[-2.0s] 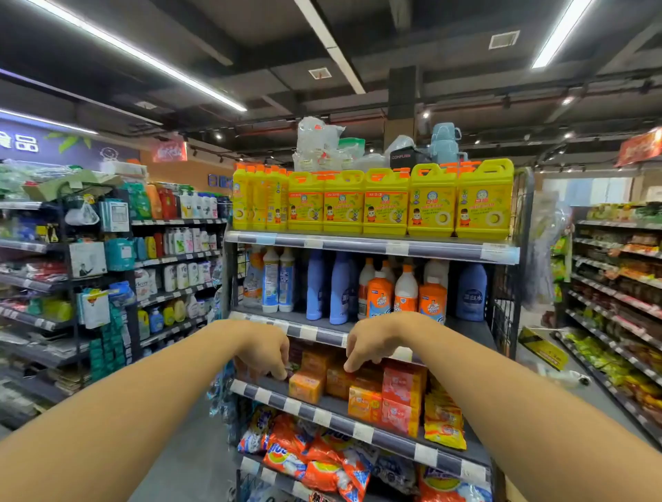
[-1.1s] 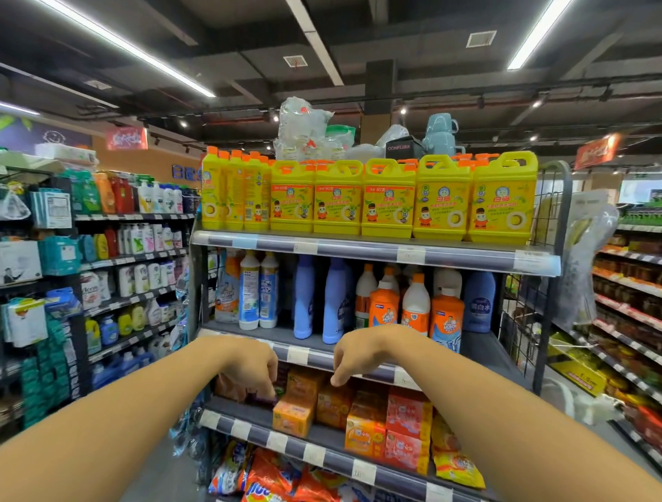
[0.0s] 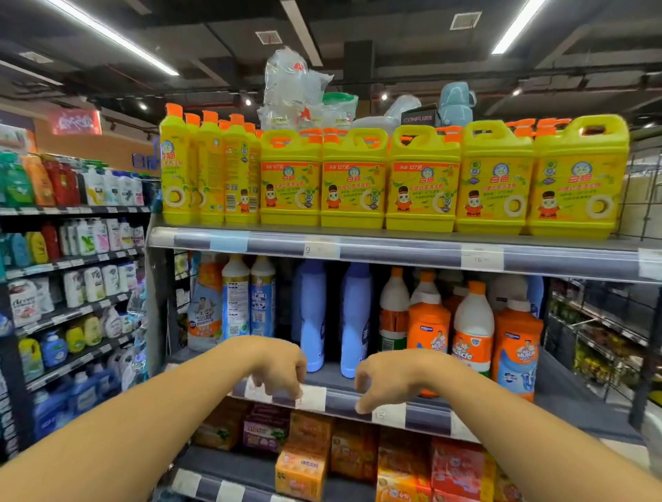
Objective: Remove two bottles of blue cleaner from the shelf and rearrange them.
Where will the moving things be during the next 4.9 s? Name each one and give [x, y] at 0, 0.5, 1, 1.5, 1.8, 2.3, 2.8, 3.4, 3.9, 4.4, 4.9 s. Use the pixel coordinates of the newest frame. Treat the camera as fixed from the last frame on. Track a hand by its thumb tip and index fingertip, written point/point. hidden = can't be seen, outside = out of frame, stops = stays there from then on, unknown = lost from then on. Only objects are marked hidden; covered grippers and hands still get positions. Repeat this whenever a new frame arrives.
blue bleach bottle: [312, 316] [312, 316] [313, 311] [314, 314] [313, 311] [314, 309] [326, 327] [403, 396] [468, 419] [493, 407] [498, 381]
blue bleach bottle: [356, 319] [356, 319] [356, 319] [349, 317] [347, 316] [345, 317] [378, 335] [525, 407] [642, 442] [625, 369] [569, 323]
left hand: [301, 391]/[301, 377] [317, 340]/[292, 316] [328, 335]/[300, 311] [325, 352]/[313, 325] [327, 339]/[312, 324] [328, 329]/[307, 312] [343, 351]/[330, 329] [437, 436]/[408, 403] [505, 472]/[472, 427] [528, 452]/[498, 415] [536, 423]/[499, 389]
right hand: [353, 400]/[357, 388] [347, 392]/[359, 385] [357, 342]/[373, 324] [336, 357]/[351, 329] [324, 342]/[354, 328] [326, 343]/[371, 329] [358, 367]/[403, 352] [473, 454]/[523, 418] [559, 469]/[633, 470] [576, 377]/[607, 384] [523, 341]/[562, 339]

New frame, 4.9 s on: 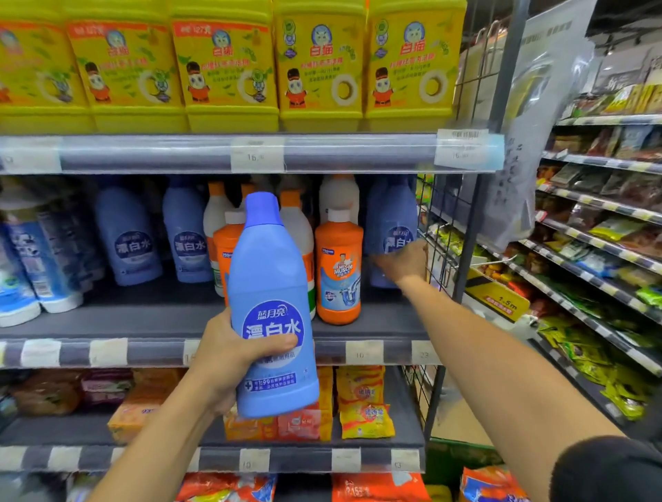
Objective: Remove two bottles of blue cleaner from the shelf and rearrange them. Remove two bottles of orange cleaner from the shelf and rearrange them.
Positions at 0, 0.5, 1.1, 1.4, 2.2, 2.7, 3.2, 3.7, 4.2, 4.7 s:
blue bleach bottle: [269, 308] [298, 288] [297, 299] [339, 297] [439, 266] [413, 240] [406, 229] [397, 223] [396, 218] [396, 218]
left hand: [296, 350]/[285, 315] [309, 339]/[291, 305] [313, 352]/[310, 314] [365, 352]/[356, 307] [434, 294]/[404, 270] [419, 262]/[388, 237] [426, 266]/[365, 242] [413, 263]/[363, 237] [420, 277]/[392, 268] [323, 371]/[306, 333]
right hand: [366, 254]/[407, 247] [365, 244]/[407, 232] [373, 275]/[384, 267] [416, 341]/[426, 308] [419, 355]/[427, 323] [414, 359]/[423, 331] [415, 359]/[420, 325] [416, 361]/[421, 326] [418, 359]/[424, 326] [374, 353]/[375, 323]

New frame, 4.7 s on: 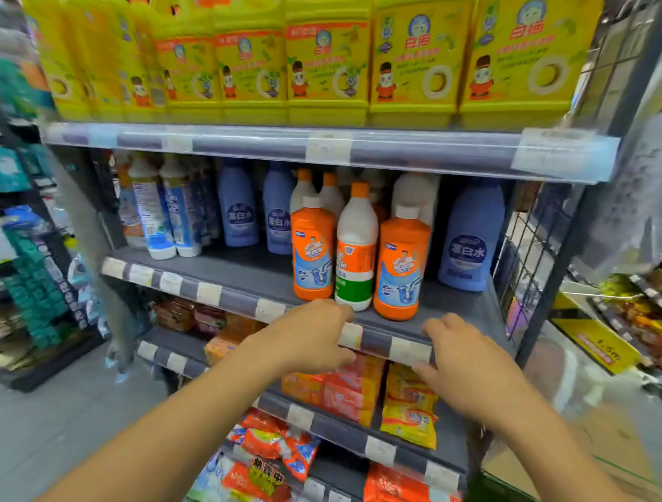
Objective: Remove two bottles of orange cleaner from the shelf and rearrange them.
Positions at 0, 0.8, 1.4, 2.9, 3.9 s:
blue bleach bottle: [238, 205] [238, 205] [237, 201] [178, 227] [281, 341]
blue bleach bottle: [279, 210] [279, 210] [273, 204] [137, 224] outside
left hand: [355, 355]/[350, 318] [205, 247]/[204, 223] [244, 230]/[219, 215] [180, 250]/[186, 234] [293, 403]/[296, 345]
right hand: [409, 354]/[420, 326] [231, 254]/[253, 235] [260, 220]/[298, 221] [195, 248]/[229, 241] [393, 407]/[438, 361]

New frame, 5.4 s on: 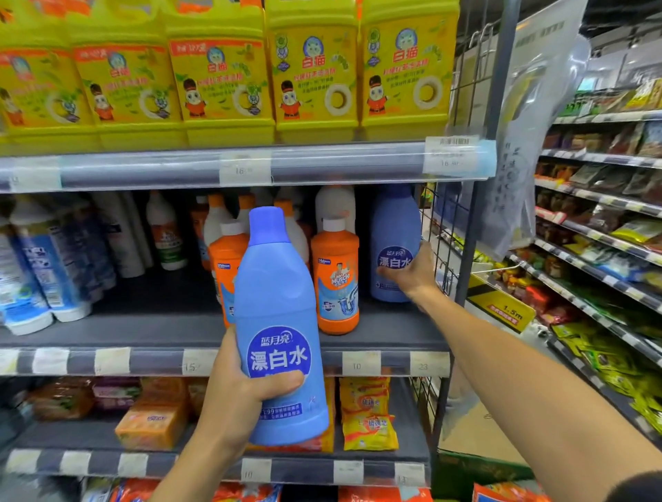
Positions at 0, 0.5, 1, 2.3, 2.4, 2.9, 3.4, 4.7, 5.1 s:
blue bleach bottle: [278, 330] [346, 317] [426, 300] [403, 256] stops
orange drain cleaner bottle: [228, 271] [228, 271] [228, 271] [228, 271] [228, 271] [228, 271] [228, 271] [239, 279] [209, 275]
orange drain cleaner bottle: [336, 277] [336, 277] [336, 277] [336, 277] [336, 277] [336, 277] [336, 277] [326, 277] [322, 272]
left hand: [303, 387]/[276, 326] [373, 380]/[339, 311] [438, 346]/[435, 311] [420, 299]/[392, 277] [419, 311]/[390, 291] [362, 392]/[353, 364] [230, 412]/[230, 377] [268, 305]/[232, 278] [239, 302]/[208, 267]
right hand: [376, 269]/[410, 245] [398, 296]/[406, 285] [415, 362]/[417, 329] [414, 366]/[422, 331] [415, 368]/[422, 333] [417, 367]/[423, 338] [377, 360]/[396, 323] [309, 297]/[349, 278] [316, 293]/[352, 269]

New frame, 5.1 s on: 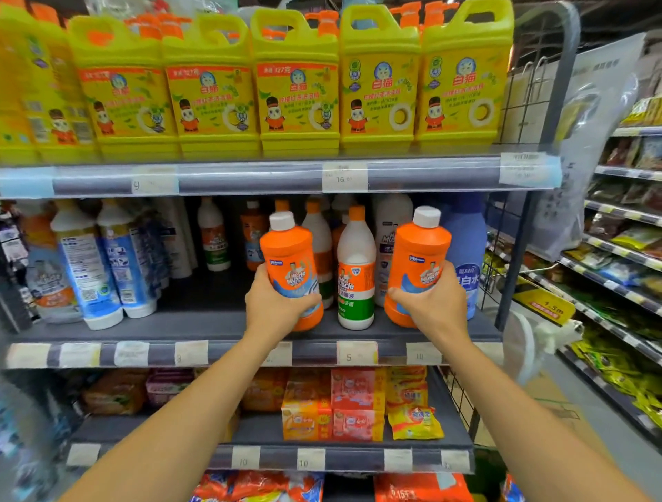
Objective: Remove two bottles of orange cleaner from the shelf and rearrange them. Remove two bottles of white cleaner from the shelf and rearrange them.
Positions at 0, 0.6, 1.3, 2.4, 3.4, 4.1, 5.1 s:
orange drain cleaner bottle: [291, 272] [157, 306] [142, 298] [193, 259] [240, 257] [241, 258] [233, 255]
orange drain cleaner bottle: [417, 267] [243, 303] [243, 248] [250, 220] stops
left hand: [319, 297]/[286, 265] [173, 335]/[172, 301] [154, 319]/[151, 292] [203, 280]/[195, 258] [249, 281]/[236, 259] [249, 283]/[237, 269] [303, 293]/[285, 261]
right hand: [390, 288]/[422, 267] [222, 324]/[246, 297] [223, 262]/[253, 252] [230, 308]/[256, 290] [229, 332]/[257, 309] [230, 333]/[258, 310] [332, 294]/[366, 273]

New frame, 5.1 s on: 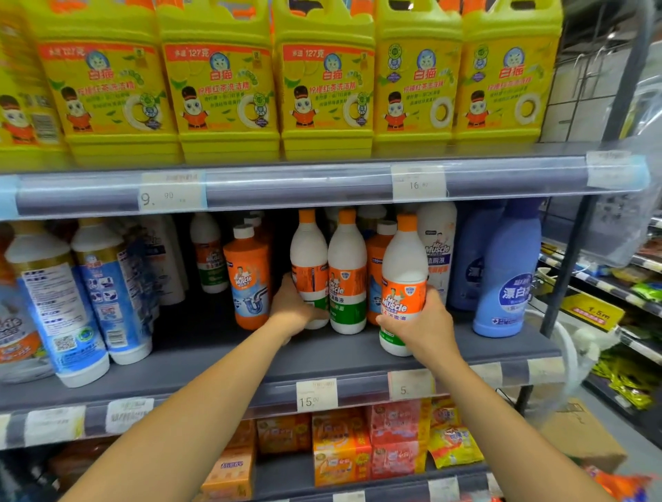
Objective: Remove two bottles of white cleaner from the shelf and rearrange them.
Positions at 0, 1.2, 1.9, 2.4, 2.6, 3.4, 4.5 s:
white bottle with orange cap: [310, 269] [193, 313] [195, 271] [206, 258] [204, 257] [160, 259] hidden
white bottle with orange cap: [403, 286] [315, 328] [250, 331] [245, 339] [229, 344] [191, 280] [198, 268]
left hand: [332, 315]/[304, 278] [223, 364]/[209, 330] [224, 304]/[197, 284] [228, 288]/[205, 275] [229, 292]/[208, 282] [168, 412]/[163, 372] [173, 414]/[163, 378]
right hand: [375, 317]/[409, 289] [292, 364]/[310, 336] [220, 371]/[249, 335] [214, 388]/[244, 341] [197, 393]/[229, 345] [163, 305]/[191, 288] [171, 299]/[213, 277]

